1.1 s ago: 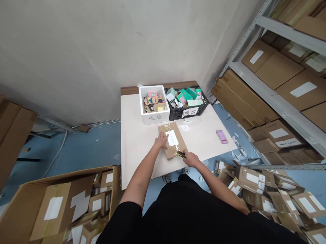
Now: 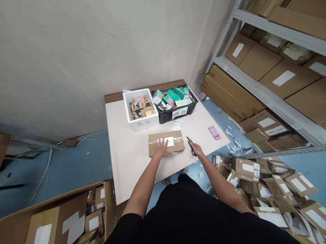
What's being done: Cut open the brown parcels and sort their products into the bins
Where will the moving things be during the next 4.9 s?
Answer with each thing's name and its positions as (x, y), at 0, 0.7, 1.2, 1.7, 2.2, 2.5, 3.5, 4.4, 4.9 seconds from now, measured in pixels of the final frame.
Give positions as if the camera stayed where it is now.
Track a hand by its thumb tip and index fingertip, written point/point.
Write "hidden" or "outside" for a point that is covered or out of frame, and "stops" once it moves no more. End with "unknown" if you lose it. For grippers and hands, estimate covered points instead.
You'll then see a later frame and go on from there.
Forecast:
small brown cardboard parcel: (166, 142) (166, 143) (166, 143) (166, 144) (167, 144) (160, 144) (161, 150) stops
yellow and black utility knife: (191, 145) (188, 147) (190, 147) (188, 147) (186, 146) (177, 128) (178, 126) (185, 147) (181, 147)
left hand: (173, 153)/(168, 140) (174, 153)/(168, 141) (174, 153)/(167, 141) (174, 153)/(167, 141) (161, 140)/(159, 134) (155, 148)/(150, 149) (170, 154)/(163, 146) (171, 157)/(165, 144) (155, 146)/(151, 140)
right hand: (190, 142)/(192, 147) (186, 143)/(188, 150) (189, 143)/(189, 150) (187, 145)/(189, 151) (179, 148)/(185, 149) (170, 131)/(177, 131) (176, 127)/(177, 129) (180, 146)/(185, 151) (174, 147)/(180, 147)

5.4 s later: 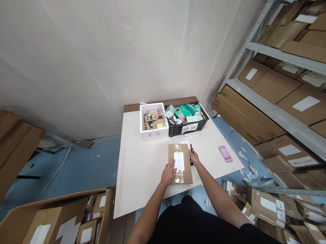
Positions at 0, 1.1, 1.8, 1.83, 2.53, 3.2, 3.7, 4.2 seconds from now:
small brown cardboard parcel: (180, 163) (171, 158) (173, 160) (173, 160) (174, 160) (175, 159) (168, 156) (169, 157)
yellow and black utility knife: (192, 153) (181, 163) (171, 147) (171, 146) (175, 153) (196, 167) (190, 145) (188, 154)
left hand: (175, 168)/(175, 160) (158, 160)/(155, 154) (173, 169)/(168, 151) (173, 169)/(168, 151) (173, 169)/(169, 151) (173, 168)/(168, 151) (172, 163)/(167, 154) (176, 164)/(171, 153)
right hand: (189, 148)/(189, 153) (178, 159)/(178, 160) (172, 149)/(171, 143) (172, 149)/(170, 143) (176, 163)/(174, 156) (191, 168)/(198, 161) (188, 144)/(189, 143) (187, 156)/(188, 155)

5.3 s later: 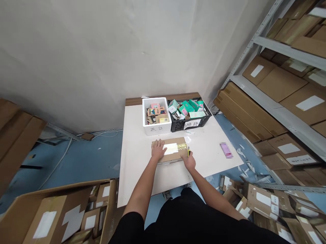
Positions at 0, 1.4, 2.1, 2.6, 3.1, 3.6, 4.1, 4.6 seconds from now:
small brown cardboard parcel: (170, 150) (168, 158) (168, 157) (168, 156) (169, 155) (175, 157) (179, 154) (179, 154)
yellow and black utility knife: (189, 153) (191, 153) (192, 158) (201, 167) (202, 152) stops
left hand: (166, 148)/(164, 142) (178, 167)/(174, 152) (179, 165)/(174, 152) (171, 157)/(166, 147) (172, 154)/(162, 145) (176, 152)/(164, 151) (176, 151)/(172, 155) (169, 152)/(169, 157)
right hand: (182, 155)/(189, 152) (189, 151)/(188, 148) (190, 158)/(190, 156) (199, 160)/(201, 164) (204, 153)/(206, 150) (182, 153)/(191, 144) (183, 145)/(185, 136) (179, 150)/(182, 139)

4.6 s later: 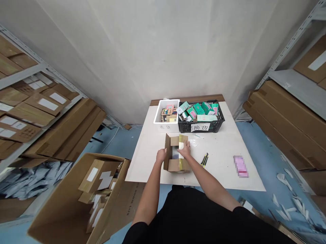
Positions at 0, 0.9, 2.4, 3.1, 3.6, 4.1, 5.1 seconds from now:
small brown cardboard parcel: (176, 153) (180, 154) (181, 148) (180, 144) (162, 149) (152, 149) (149, 149)
illustrated white book: (176, 153) hidden (181, 154) (177, 153) (182, 141) (182, 153) (186, 150)
translucent plastic bag: (176, 153) hidden (181, 154) (177, 153) (182, 141) (182, 153) (186, 151)
left hand: (166, 148)/(167, 153) (177, 166)/(176, 166) (180, 169)/(178, 168) (177, 163)/(175, 163) (156, 165)/(155, 164) (145, 161)/(146, 154) (189, 159)/(192, 152)

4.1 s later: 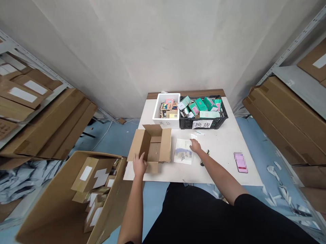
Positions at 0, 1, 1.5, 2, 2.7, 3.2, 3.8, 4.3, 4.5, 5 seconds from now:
illustrated white book: (183, 151) (188, 150) (189, 150) (192, 151) (188, 132) (191, 123) (188, 123) (188, 119) (185, 121) (182, 125)
translucent plastic bag: (183, 151) (187, 149) (185, 154) (183, 160) stops
left hand: (145, 161)/(146, 153) (190, 157)/(193, 150) unknown
right hand: (191, 147)/(190, 140) (198, 162)/(199, 154) (194, 164)/(192, 155) (194, 168)/(193, 158) (202, 139)/(202, 133) (207, 137)/(205, 126) (207, 134)/(206, 124) (196, 141)/(193, 129) (192, 139)/(188, 128) (193, 131)/(194, 126)

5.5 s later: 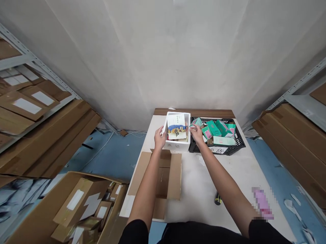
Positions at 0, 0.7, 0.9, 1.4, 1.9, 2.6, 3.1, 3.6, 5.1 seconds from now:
small brown cardboard parcel: (157, 180) (157, 180) (157, 180) (157, 180) (158, 177) (159, 177) (198, 181) outside outside
translucent plastic bag: (195, 193) (195, 193) (194, 187) (198, 183) (186, 176) (157, 180) (194, 182) outside hidden
left hand: (166, 131)/(164, 125) (191, 196)/(187, 185) unknown
right hand: (190, 129)/(191, 124) (205, 190)/(203, 183) (203, 202)/(202, 192) (208, 191)/(206, 189) (192, 180)/(193, 178) (169, 199)/(169, 188) (210, 213)/(209, 209) outside (217, 211)/(218, 197)

